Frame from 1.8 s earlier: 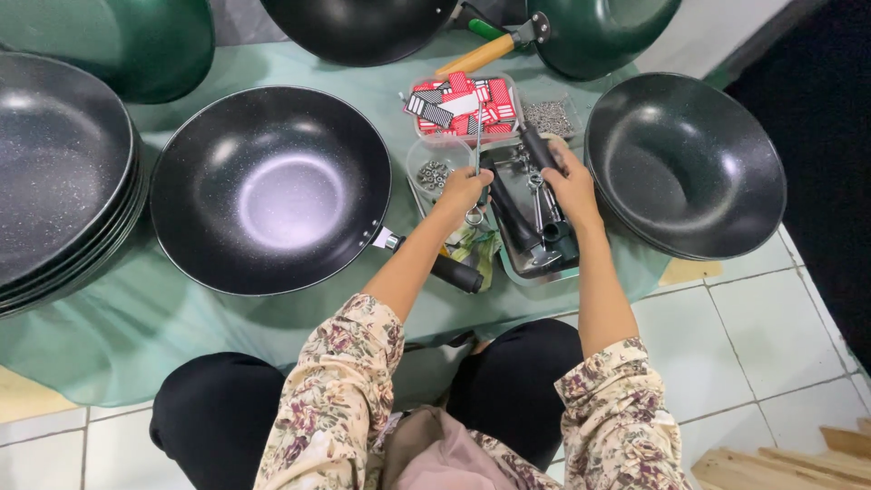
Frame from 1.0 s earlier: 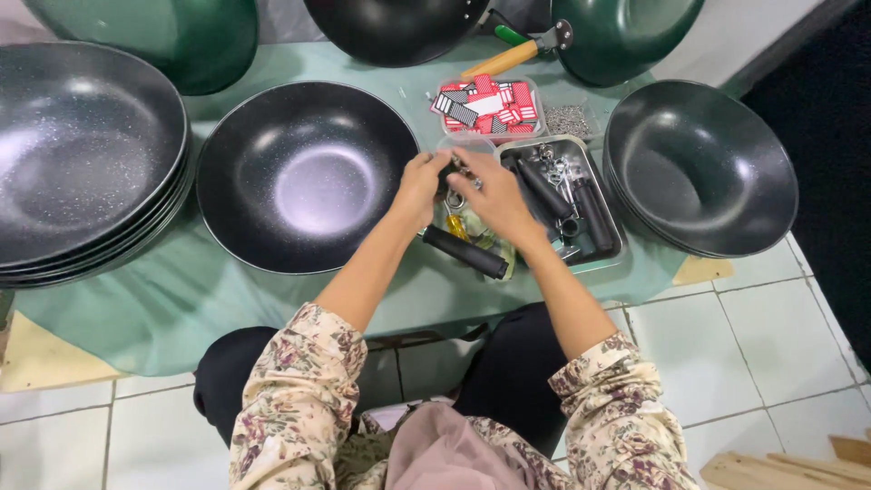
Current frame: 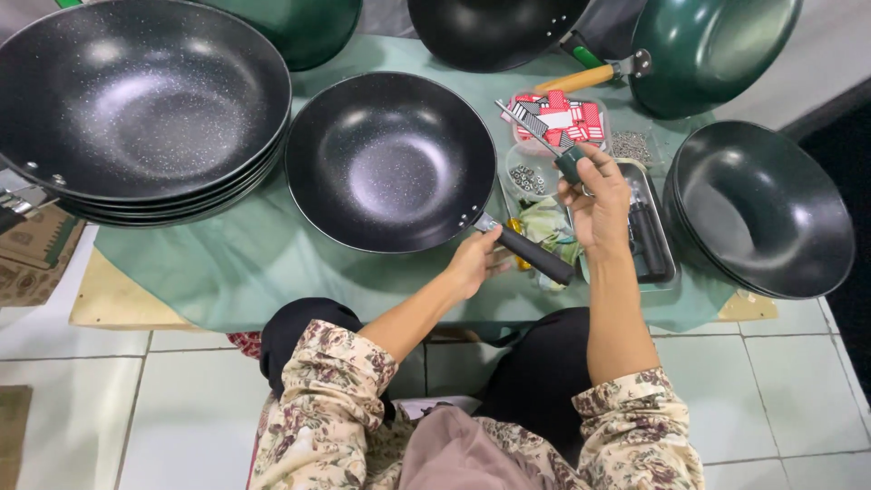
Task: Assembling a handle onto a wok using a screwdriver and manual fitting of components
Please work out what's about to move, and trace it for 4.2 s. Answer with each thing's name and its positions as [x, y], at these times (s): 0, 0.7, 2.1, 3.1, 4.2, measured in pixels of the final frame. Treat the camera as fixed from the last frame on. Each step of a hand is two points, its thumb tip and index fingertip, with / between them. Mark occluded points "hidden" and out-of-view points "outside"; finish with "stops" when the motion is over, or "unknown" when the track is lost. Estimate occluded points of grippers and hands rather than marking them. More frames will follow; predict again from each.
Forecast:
black wok with black handle: [391, 162] [381, 162] [348, 165] stops
long metal eye bolt: [544, 143] [697, 180] [724, 182] [645, 170] [646, 182]
dark green handle end cap: [573, 165] [754, 194] [791, 184] [598, 172] [614, 184]
left hand: [500, 227]/[500, 230] [470, 170]/[490, 178] [448, 162]/[468, 168] stops
right hand: [585, 158]/[584, 145] [808, 206]/[794, 185] [865, 195]/outside [623, 162]/[662, 121] [657, 169]/[652, 168]

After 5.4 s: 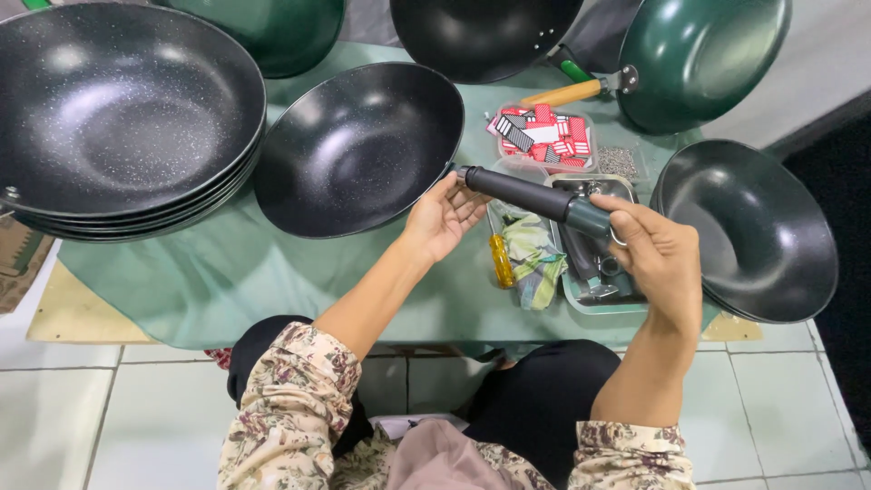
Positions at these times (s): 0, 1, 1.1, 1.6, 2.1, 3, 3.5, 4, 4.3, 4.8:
black wok with black handle: [359, 150] [358, 153] [358, 151] [363, 151] [367, 151] [354, 161] [344, 160] stops
long metal eye bolt: [616, 234] [611, 216] [615, 213] [618, 216] [621, 215] [599, 212] [592, 210] stops
dark green handle end cap: [589, 218] [583, 211] [584, 206] [583, 207] [586, 209] [560, 202] [556, 200] stops
left hand: [452, 173]/[464, 180] [451, 176]/[460, 182] [451, 175]/[460, 182] [486, 186]/[491, 193] [528, 191]/[538, 201] [515, 176]/[530, 191] [509, 179]/[518, 183] stops
right hand: [618, 214]/[602, 198] [627, 214]/[628, 199] [629, 207]/[630, 194] [623, 215]/[627, 198] [632, 217]/[631, 197] [562, 220]/[580, 183] [596, 212]/[602, 180] [583, 219]/[592, 191] [581, 207]/[604, 215] [584, 200]/[597, 185]

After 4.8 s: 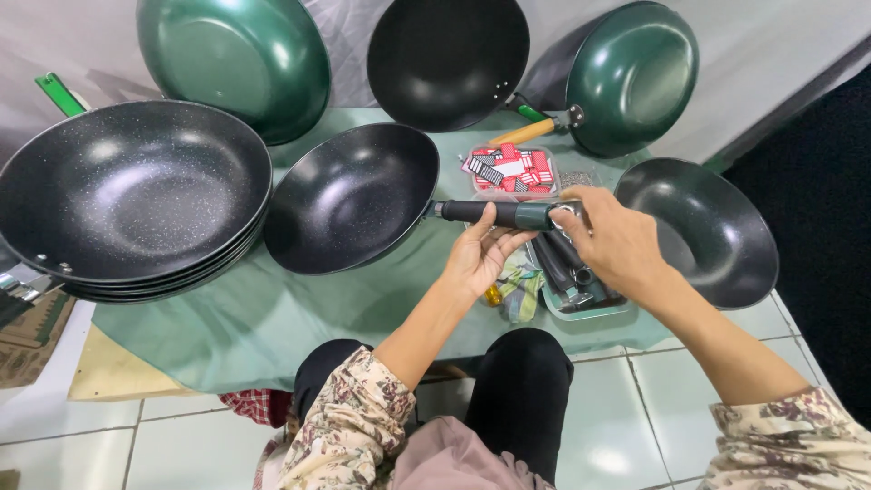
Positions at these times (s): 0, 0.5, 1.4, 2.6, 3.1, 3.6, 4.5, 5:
left hand: [490, 204]/[498, 206] [495, 204]/[502, 208] [519, 209]/[523, 212] [516, 212]/[528, 217] [509, 214]/[526, 220] [517, 215]/[531, 220] [512, 208]/[527, 220] [504, 206]/[526, 220]
right hand: [557, 210]/[566, 198] [557, 218]/[571, 205] [562, 193]/[582, 228] [563, 202]/[573, 231] [558, 219]/[559, 200] [556, 205]/[575, 233] [555, 226]/[565, 216] [559, 208]/[561, 197]

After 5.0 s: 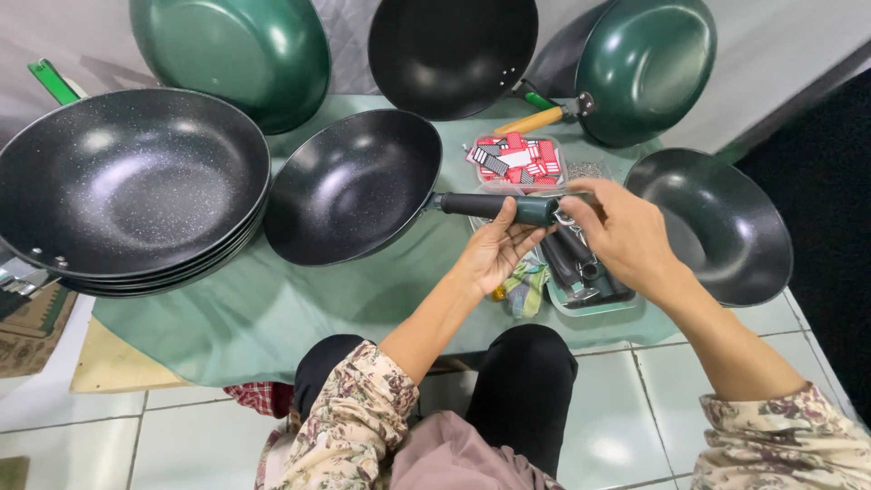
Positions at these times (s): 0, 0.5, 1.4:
right hand: [565, 201]/[568, 189] [559, 210]/[574, 220] [556, 221]/[561, 210]

